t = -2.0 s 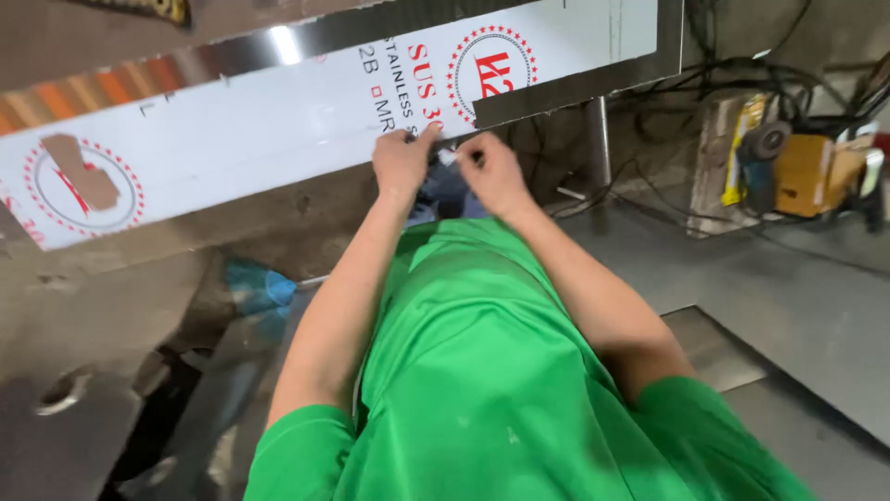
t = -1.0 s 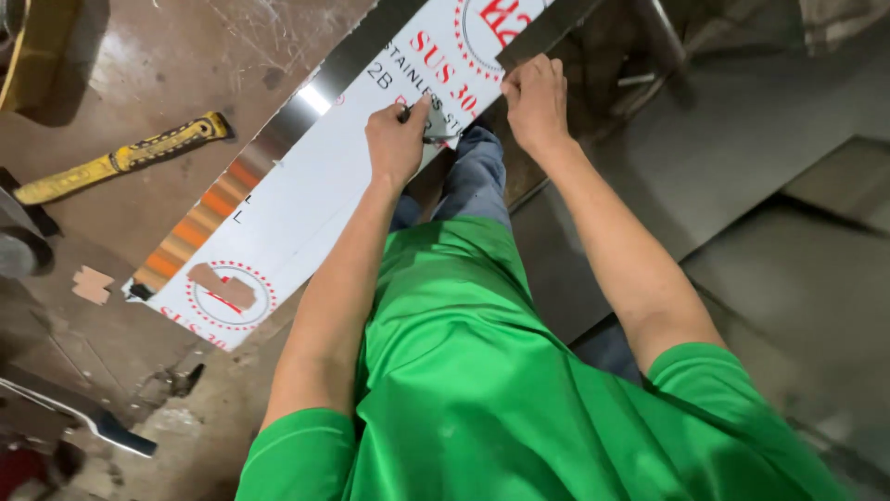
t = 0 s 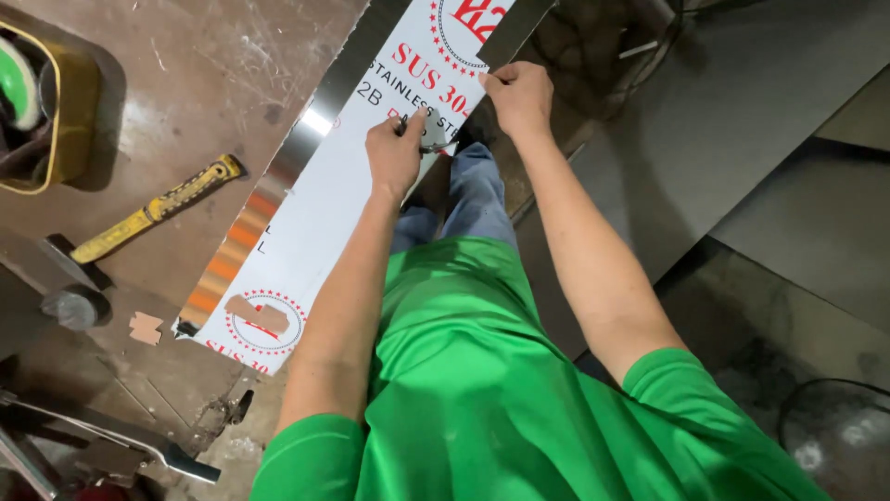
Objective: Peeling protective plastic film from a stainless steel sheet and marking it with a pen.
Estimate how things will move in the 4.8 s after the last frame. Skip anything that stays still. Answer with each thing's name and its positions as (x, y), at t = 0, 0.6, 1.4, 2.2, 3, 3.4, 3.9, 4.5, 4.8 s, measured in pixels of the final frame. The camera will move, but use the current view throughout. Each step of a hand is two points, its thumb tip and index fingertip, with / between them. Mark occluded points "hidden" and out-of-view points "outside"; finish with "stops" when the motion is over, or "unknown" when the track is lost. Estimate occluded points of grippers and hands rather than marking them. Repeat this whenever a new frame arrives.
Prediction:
black marker pen: (400, 127) (400, 126) (406, 123) (444, 127) hidden hidden hidden hidden hidden
strip of protective plastic film: (448, 131) (447, 131) (448, 130) (468, 122) (466, 170) (415, 190) (343, 248) (256, 352) (215, 344)
left hand: (422, 111)/(419, 139) (423, 110)/(418, 136) (427, 110)/(420, 139) (463, 141)/(447, 115) (449, 182)/(458, 167) (402, 212)/(398, 168) (321, 257)/(323, 235) (226, 391)/(215, 372) (178, 339)/(136, 301)
right hand: (484, 77)/(497, 81) (483, 81)/(491, 82) (481, 89)/(486, 84) (476, 107)/(481, 101) (465, 134)/(463, 153) (422, 183)/(418, 188) (347, 237)/(356, 254) (240, 284)/(261, 291) (192, 305)/(217, 318)

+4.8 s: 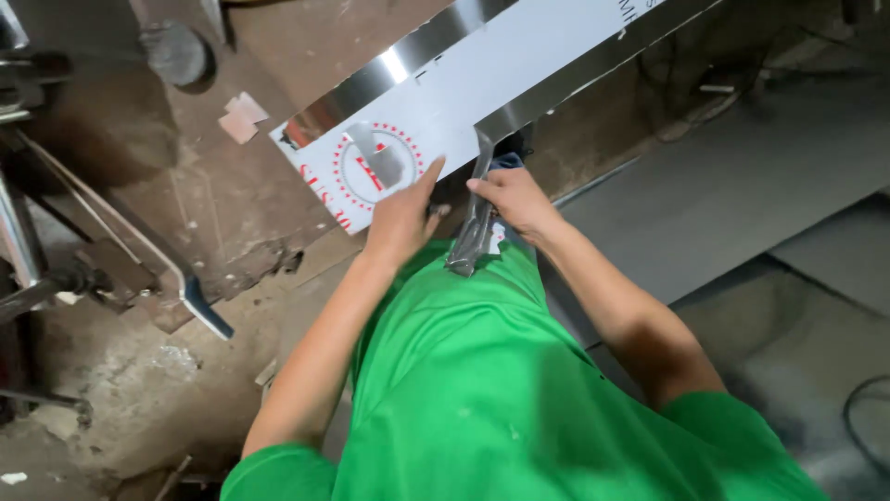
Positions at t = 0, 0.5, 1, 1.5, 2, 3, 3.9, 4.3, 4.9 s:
black marker pen: hidden hidden hidden hidden hidden hidden hidden (310, 168) (305, 127)
strip of protective plastic film: (474, 230) (470, 212) (525, 133) (530, 141) (533, 194) (413, 170) (373, 145) (375, 139) (361, 91)
left hand: (442, 212)/(438, 156) (463, 181)/(480, 163) (512, 118)/(500, 120) (512, 134)/(498, 136) (514, 205)/(504, 201) (382, 176)/(376, 173) (334, 142)/(331, 160) (335, 139)/(329, 161) (329, 101)/(339, 110)
right hand: (470, 183)/(491, 204) (510, 157)/(498, 189) (529, 129)/(523, 141) (559, 90)/(550, 122) (622, 69)/(610, 96) (649, 27)/(636, 58) (642, 22)/(654, 42) (470, 146)/(476, 131) (466, 146)/(473, 141)

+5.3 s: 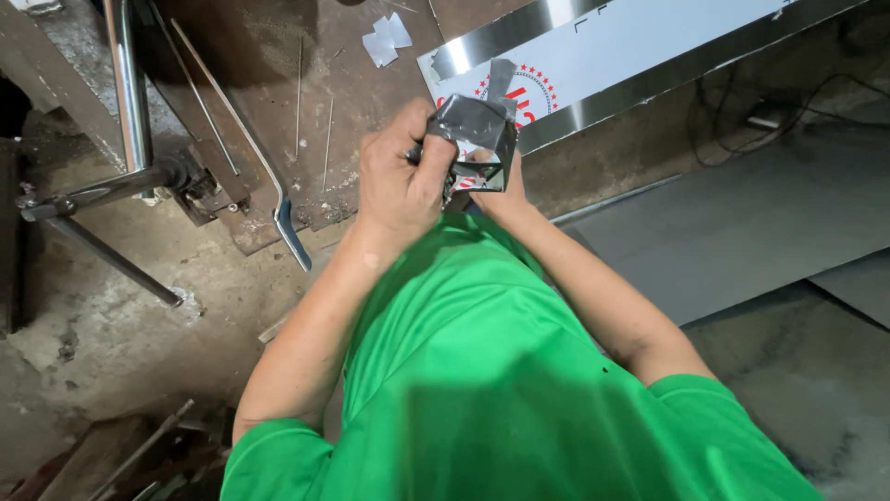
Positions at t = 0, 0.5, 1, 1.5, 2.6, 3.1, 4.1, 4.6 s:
black marker pen: (413, 153) (416, 133) hidden hidden hidden hidden (348, 58) (308, 80)
strip of protective plastic film: (473, 136) (475, 110) (501, 111) (483, 102) (485, 94) (469, 72) (406, 9) (382, 26)
left hand: (445, 126)/(435, 138) (458, 108)/(446, 109) (480, 157)/(470, 136) (462, 145)/(454, 133) (458, 152)/(452, 131) (425, 89)/(413, 70) (363, 47)/(347, 34) (328, 57)/(313, 51)
right hand: (463, 149)/(462, 134) (472, 147)/(469, 130) (480, 160)/(477, 149) (483, 142)/(494, 131) (493, 135)/(502, 130) (498, 128)/(504, 130) (382, 72)/(392, 54) (422, 46)/(414, 30)

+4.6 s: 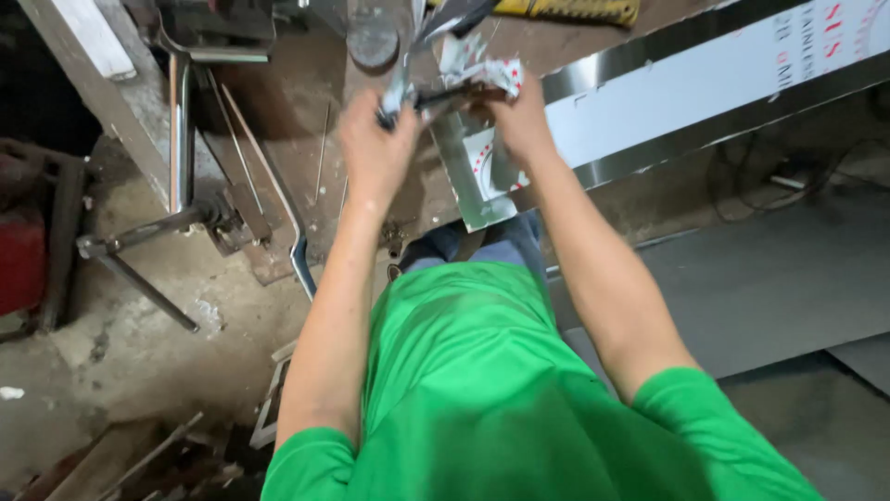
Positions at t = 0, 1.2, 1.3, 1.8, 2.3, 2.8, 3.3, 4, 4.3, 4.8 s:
black marker pen: (385, 120) hidden hidden (435, 195) hidden hidden hidden hidden hidden hidden
small tapered metal template: (533, 156) (533, 156) (533, 156) (533, 156) (544, 177) (565, 214) (560, 192) (556, 192) (556, 191) (565, 200)
left hand: (406, 101)/(393, 96) (382, 154)/(425, 129) (418, 162)/(454, 126) (426, 171)/(433, 194) (492, 257)/(486, 256) (491, 225)/(487, 221) (494, 225)/(493, 216) (508, 227)/(503, 221) (513, 215)/(506, 214) (515, 227)/(511, 224)
right hand: (483, 94)/(476, 80) (414, 187)/(406, 154) (430, 191)/(426, 139) (562, 166)/(577, 157) (539, 179)/(553, 163) (562, 212)/(559, 200) (560, 191)/(563, 178) (556, 191)/(558, 180) (554, 190)/(555, 180) (561, 198)/(565, 191)

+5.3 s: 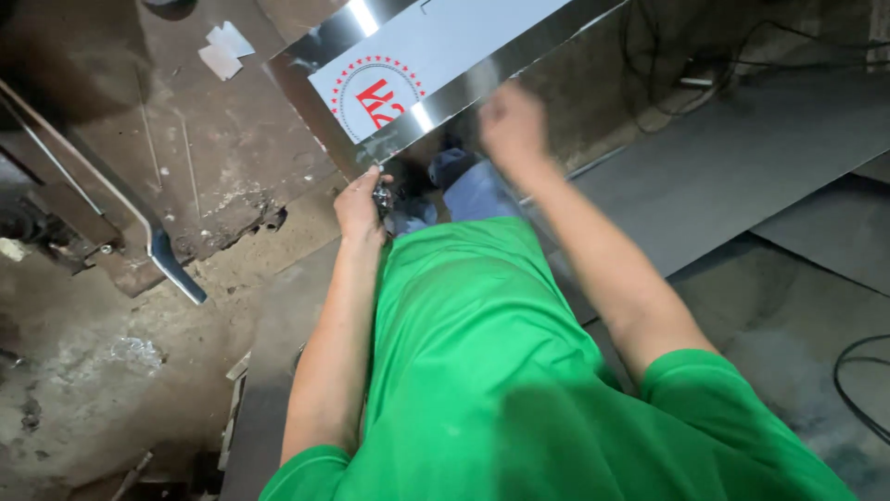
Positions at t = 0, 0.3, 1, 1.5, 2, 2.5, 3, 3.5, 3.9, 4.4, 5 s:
black marker pen: (381, 196) (430, 167) (528, 103) hidden hidden hidden hidden hidden hidden (542, 118) (544, 113)
small tapered metal template: (485, 84) (577, 54) (701, 9) (677, 19) outside (680, 2) outside (681, 1) outside (676, 4) (674, 14)
left hand: (375, 169)/(384, 174) (447, 153)/(443, 158) (539, 100)/(533, 96) (580, 48)/(575, 41) (575, 81)/(575, 76) (559, 83)/(559, 69) (557, 100)/(553, 93) (562, 82)/(560, 75) (537, 101)/(536, 91) (557, 101)/(547, 103) (531, 92)/(539, 100)
right hand: (487, 105)/(495, 107) (550, 96)/(558, 94) (648, 45)/(650, 33) (650, 48)/(655, 37) (646, 14)/(649, 2) (640, 21)/(641, 6) (643, 17)/(643, 2) stops

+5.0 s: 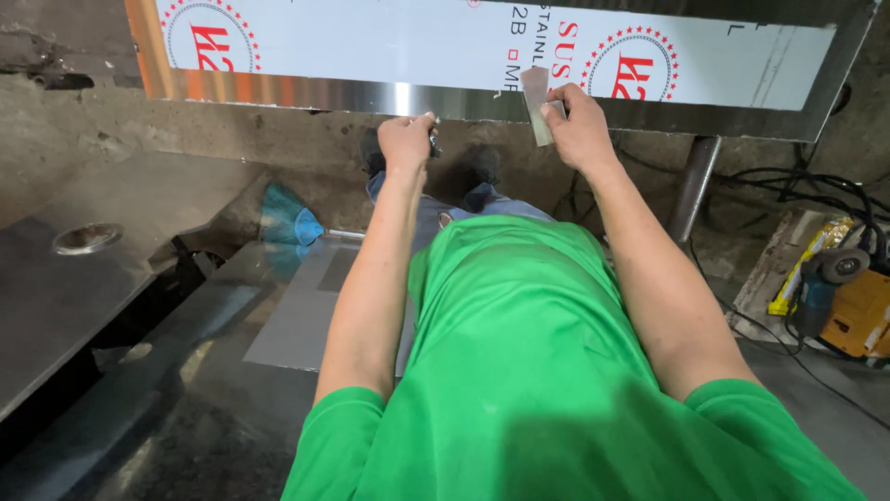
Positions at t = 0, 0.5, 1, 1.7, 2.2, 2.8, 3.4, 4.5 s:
black marker pen: (432, 139) hidden hidden (378, 131) (394, 76) (395, 64) (400, 61) (389, 61)
small tapered metal template: (538, 106) (538, 101) (539, 99) (528, 46) (539, 55) (553, 67) stops
left hand: (430, 112)/(434, 124) (436, 117)/(433, 105) (426, 119)/(418, 115) (399, 123)/(396, 123) (411, 69)/(409, 73) (411, 50)/(409, 56) (416, 42)/(415, 49) (407, 39)/(406, 46)
right hand: (546, 107)/(553, 97) (545, 106)/(553, 97) (546, 104)/(553, 93) (528, 34)/(540, 15) (452, 1)/outside outside outside outside

